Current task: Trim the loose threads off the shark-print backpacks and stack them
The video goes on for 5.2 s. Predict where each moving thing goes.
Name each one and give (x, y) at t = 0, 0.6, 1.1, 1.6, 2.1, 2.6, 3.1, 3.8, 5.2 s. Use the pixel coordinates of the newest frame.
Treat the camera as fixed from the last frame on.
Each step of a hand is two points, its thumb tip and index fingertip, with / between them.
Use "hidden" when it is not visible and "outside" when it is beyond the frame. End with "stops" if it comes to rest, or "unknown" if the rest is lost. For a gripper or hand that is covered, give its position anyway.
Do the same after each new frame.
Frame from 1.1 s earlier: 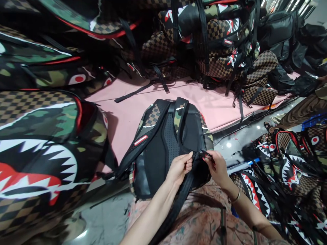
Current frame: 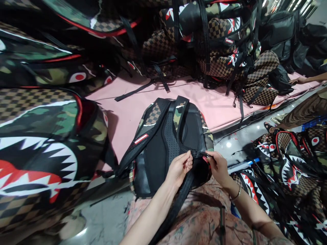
checkered camo shark-print backpack: (171, 147) (171, 147) (171, 147) (166, 156) (166, 150) (165, 144) (139, 118) (131, 124) (112, 129)
black thread snips with red ribbon: (205, 155) (205, 157) (203, 158) (201, 156) (214, 138) (212, 128) (195, 132) (191, 146) (171, 119)
left hand: (193, 152)/(190, 158) (197, 159)/(195, 156) (196, 160)/(195, 158) (185, 161)/(189, 159) (168, 166)/(171, 158) (136, 156)/(131, 153) (86, 108)/(33, 73) (149, 124)/(153, 129) (138, 114)/(132, 110)
right hand: (209, 157)/(205, 153) (206, 159)/(202, 156) (205, 159)/(201, 157) (193, 160)/(194, 158) (209, 137)/(208, 138) (204, 128)/(204, 127) (188, 141)/(192, 130) (188, 147)/(183, 138) (155, 128)/(163, 98)

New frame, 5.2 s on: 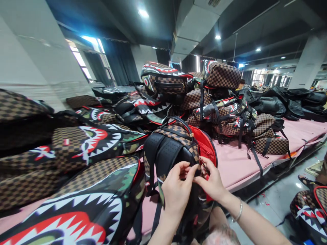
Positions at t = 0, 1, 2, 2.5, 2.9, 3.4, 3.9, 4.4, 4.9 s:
checkered camo shark-print backpack: (179, 177) (176, 183) (179, 176) (181, 180) (183, 178) (180, 179) (183, 177) (184, 170) (185, 171)
black thread snips with red ribbon: (203, 170) (202, 173) (197, 172) (198, 172) (200, 169) (194, 168) (206, 176) (220, 167) (218, 165)
left hand: (192, 167)/(188, 166) (168, 156)/(170, 156) (184, 152)/(182, 156) (182, 149)/(181, 157) (183, 146)/(180, 154) (182, 152)/(178, 157) (183, 151)/(183, 156) (213, 163)/(214, 157) (208, 160)/(203, 166)
right hand: (195, 177)/(200, 158) (198, 178)/(197, 164) (197, 171)/(194, 170) (195, 173)/(195, 172) (196, 168)/(195, 168) (192, 171)/(190, 170) (204, 175)/(200, 172) (209, 171)/(212, 171) (219, 170)/(215, 166)

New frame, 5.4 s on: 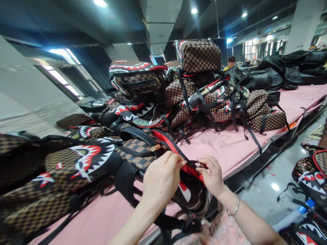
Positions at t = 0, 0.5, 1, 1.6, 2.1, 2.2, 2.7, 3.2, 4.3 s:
checkered camo shark-print backpack: (161, 176) (162, 176) (164, 183) (155, 185) (143, 200) (147, 199) (153, 199) (143, 204) (135, 214)
black thread snips with red ribbon: (197, 164) (213, 161) (188, 200) (182, 149) (161, 169) (162, 169) (171, 184) (168, 183) (128, 205)
left hand: (183, 159)/(181, 165) (171, 176)/(176, 184) (112, 152)/(122, 143) (157, 204)/(140, 190) (85, 219)/(99, 208) (96, 214)/(105, 204) (113, 221)/(117, 213) (92, 212)/(102, 220) (103, 207)/(109, 212)
right hand: (199, 167)/(197, 162) (208, 163)/(208, 157) (186, 196)/(182, 180) (178, 149)/(171, 142) (167, 170)/(151, 166) (168, 170)/(152, 166) (175, 188)/(163, 173) (172, 185)/(158, 171) (132, 208)/(135, 207)

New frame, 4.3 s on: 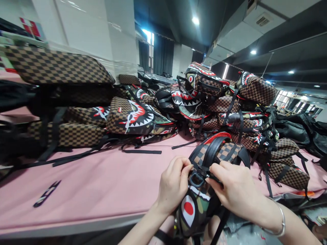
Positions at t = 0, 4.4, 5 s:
checkered camo shark-print backpack: (211, 185) hidden (144, 164)
checkered camo shark-print backpack: hidden (287, 230) (201, 189)
black thread snips with red ribbon: (208, 175) outside (242, 233)
right hand: (212, 179)/(213, 180) outside (235, 232)/(230, 220)

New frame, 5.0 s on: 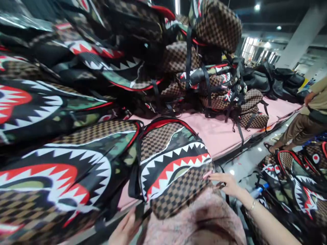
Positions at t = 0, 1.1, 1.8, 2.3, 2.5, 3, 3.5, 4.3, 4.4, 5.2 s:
checkered camo shark-print backpack: (174, 167) (190, 166) (190, 166) (191, 165) (190, 164) (191, 164) (190, 166) (189, 164) (189, 164) (192, 165)
black thread snips with red ribbon: (220, 184) (237, 182) (229, 176) (234, 178) (234, 178) (232, 180) (237, 179) (220, 186) (220, 185) (229, 171)
left hand: (135, 208)/(138, 201) (217, 172)/(218, 171) (223, 165)/(222, 168) (226, 178)/(227, 178) (222, 167)/(222, 171) (221, 166)/(221, 170) (210, 168)/(212, 165) (213, 182)/(217, 181) (212, 181)/(215, 180) (212, 200)/(217, 194)
right hand: (214, 186)/(209, 180) (235, 181)/(235, 184) (230, 177)/(231, 181) (235, 179)/(236, 181) (234, 181)/(235, 182) (231, 182)/(231, 181) (236, 179)/(236, 183) (220, 185)/(220, 192) (221, 186)/(221, 194) (229, 172)/(227, 171)

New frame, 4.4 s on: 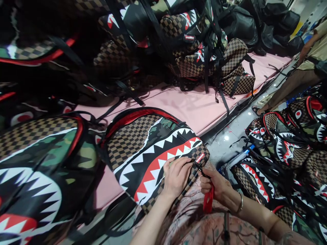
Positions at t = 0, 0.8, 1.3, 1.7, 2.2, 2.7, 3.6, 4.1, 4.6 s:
black thread snips with red ribbon: (199, 168) (210, 150) (211, 149) (209, 150) (204, 156) (207, 152) (210, 144) stops
left hand: (188, 168)/(192, 166) (188, 189)/(193, 183) (185, 191)/(189, 185) (184, 192)/(188, 187) (184, 193)/(188, 187) (186, 192)/(190, 189) (187, 188)/(188, 178) stops
right hand: (201, 169)/(201, 176) (210, 151)/(208, 150) (212, 149)/(210, 149) (209, 151)/(208, 150) (202, 156)/(202, 158) (208, 152)/(206, 150) (211, 146)/(210, 146) (208, 150)/(206, 150) (209, 148)/(207, 149)

